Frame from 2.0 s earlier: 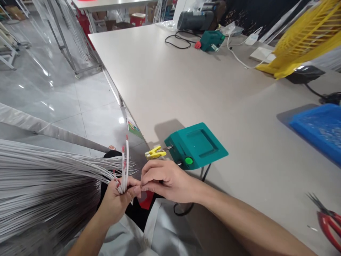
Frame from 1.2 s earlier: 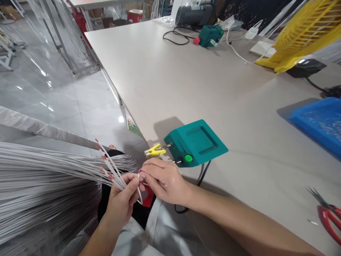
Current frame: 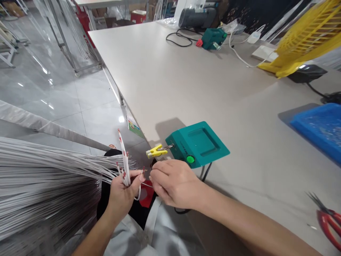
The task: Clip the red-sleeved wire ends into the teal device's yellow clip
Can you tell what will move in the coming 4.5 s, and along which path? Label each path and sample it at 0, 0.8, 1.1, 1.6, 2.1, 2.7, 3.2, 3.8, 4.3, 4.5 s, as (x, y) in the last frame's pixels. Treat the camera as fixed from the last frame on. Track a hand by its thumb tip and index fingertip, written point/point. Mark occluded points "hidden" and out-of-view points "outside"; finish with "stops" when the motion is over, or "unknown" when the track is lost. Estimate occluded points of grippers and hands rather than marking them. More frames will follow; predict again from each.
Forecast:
bunch of white wires with red-sleeved ends: (126, 176) (128, 162) (130, 161) (128, 162) (116, 168) (116, 174) (122, 174) (106, 167) (114, 175) (119, 177)
left hand: (144, 176)/(145, 173) (149, 161)/(144, 150) (150, 160)/(144, 149) (149, 161)/(143, 149) (137, 166)/(134, 164) (138, 175)/(138, 176) (142, 174)/(141, 180) (118, 160)/(127, 161) (131, 167)/(133, 166) (138, 170)/(139, 169)
right hand: (153, 177)/(154, 179) (167, 148)/(168, 153) (167, 148)/(168, 153) (163, 159)/(158, 145) (153, 165)/(144, 156) (140, 172)/(138, 174) (136, 177)/(130, 176) (138, 171)/(142, 180) (142, 167)/(137, 168) (143, 164)/(140, 168)

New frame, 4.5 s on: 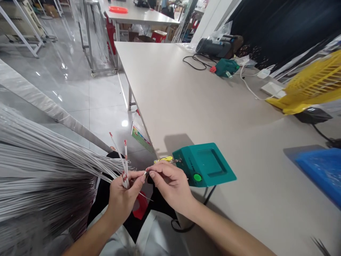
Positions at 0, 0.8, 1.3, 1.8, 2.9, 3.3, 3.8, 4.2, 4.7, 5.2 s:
bunch of white wires with red-sleeved ends: (126, 179) (127, 184) (127, 180) (124, 183) (119, 179) (124, 183) (120, 181) (131, 184) (132, 169) (137, 168)
left hand: (145, 176)/(146, 175) (146, 183)/(147, 188) (144, 182)/(144, 185) (143, 183)/(144, 185) (139, 176)/(140, 177) (143, 181)/(145, 183) (140, 178)/(140, 178) (148, 184)/(148, 184) (151, 172)/(149, 159) (156, 169)/(153, 157)
right hand: (152, 172)/(148, 174) (151, 182)/(145, 185) (145, 181)/(145, 183) (150, 180)/(147, 180) (155, 178)/(149, 178) (150, 175)/(148, 185) (152, 182)/(150, 180) (154, 184)/(155, 187) (177, 161)/(170, 155) (175, 160)/(173, 169)

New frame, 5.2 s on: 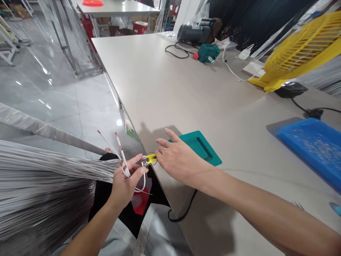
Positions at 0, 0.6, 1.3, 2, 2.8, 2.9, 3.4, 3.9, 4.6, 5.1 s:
bunch of white wires with red-sleeved ends: (125, 169) (124, 170) (110, 179) (126, 182) (115, 181) (112, 181) (123, 187) (112, 181) (112, 182) (113, 184)
left hand: (143, 167)/(141, 155) (143, 167)/(139, 156) (132, 178)/(131, 177) (143, 184)/(142, 191) (133, 177)/(134, 175) (132, 175)/(133, 174) (137, 187)/(135, 198) (132, 178)/(131, 182) (132, 183)/(133, 185) (134, 181)/(137, 180)
right hand: (162, 155)/(161, 164) (156, 165)/(149, 145) (134, 178)/(130, 176) (135, 178)/(130, 179) (138, 182)/(133, 185) (139, 179)/(132, 178) (140, 185)/(138, 190) (143, 174)/(137, 172) (133, 181)/(132, 183) (138, 177)/(137, 178)

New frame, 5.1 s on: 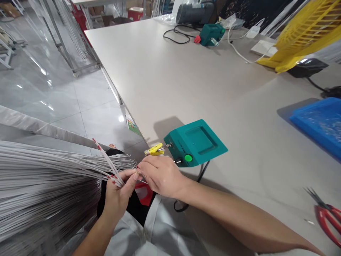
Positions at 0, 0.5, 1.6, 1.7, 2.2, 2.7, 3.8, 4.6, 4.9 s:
bunch of white wires with red-sleeved ends: (117, 178) (111, 178) (128, 169) (130, 168) (135, 166) (132, 169) (115, 178) (110, 175) (114, 178)
left hand: (137, 175)/(140, 173) (130, 170)/(132, 170) (144, 162)/(142, 152) (146, 161)/(143, 151) (147, 163)/(145, 152) (143, 166)/(142, 155) (135, 175)/(137, 173) (122, 167)/(131, 163) (132, 169)/(135, 167)
right hand: (141, 170)/(140, 172) (143, 176)/(143, 179) (163, 149)/(158, 146) (162, 148)/(163, 151) (164, 152)/(162, 151) (160, 161)/(151, 143) (142, 196)/(138, 191) (138, 176)/(143, 185) (137, 181)/(135, 185)

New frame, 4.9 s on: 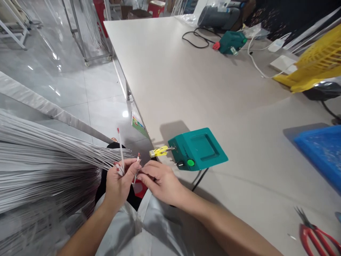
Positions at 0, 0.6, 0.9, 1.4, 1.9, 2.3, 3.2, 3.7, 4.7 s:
bunch of white wires with red-sleeved ends: (121, 168) (125, 173) (124, 174) (120, 174) (123, 172) (124, 173) (121, 172) (121, 174) (122, 175)
left hand: (139, 163)/(140, 161) (142, 168)/(142, 173) (139, 169)/(140, 175) (137, 175)/(135, 184) (139, 174)/(138, 180) (140, 174)/(139, 174) (138, 168)/(139, 168) (141, 173)/(139, 171) (139, 176)/(138, 177)
right hand: (142, 174)/(139, 177) (150, 164)/(146, 170) (152, 166)/(145, 162) (142, 173)/(141, 176) (146, 170)/(142, 177) (145, 168)/(142, 171) (147, 169)/(143, 172) (143, 167)/(140, 170) (145, 178)/(145, 182)

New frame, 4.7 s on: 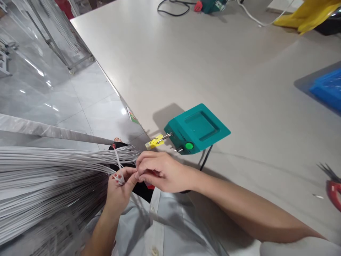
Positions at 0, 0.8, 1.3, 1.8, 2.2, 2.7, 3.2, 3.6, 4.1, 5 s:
bunch of white wires with red-sleeved ends: (120, 178) (117, 176) (119, 178) (113, 176) (117, 178) (115, 176) (122, 180) (117, 183) (122, 182) (129, 160)
left hand: (139, 174)/(139, 174) (136, 171)/(136, 170) (140, 173)/(140, 175) (133, 170)/(134, 171) (137, 172)/(138, 175) (134, 170)/(136, 174) (138, 174)/(139, 173) (134, 170)/(135, 170) (140, 174)/(140, 171) (146, 155)/(140, 142)
right hand: (143, 175)/(143, 180) (147, 162)/(143, 166) (143, 170)/(141, 176) (142, 168)/(139, 161) (140, 166)/(136, 173) (141, 164)/(135, 156) (144, 170)/(144, 173) (138, 170)/(142, 177) (143, 168)/(142, 174) (165, 139)/(160, 142)

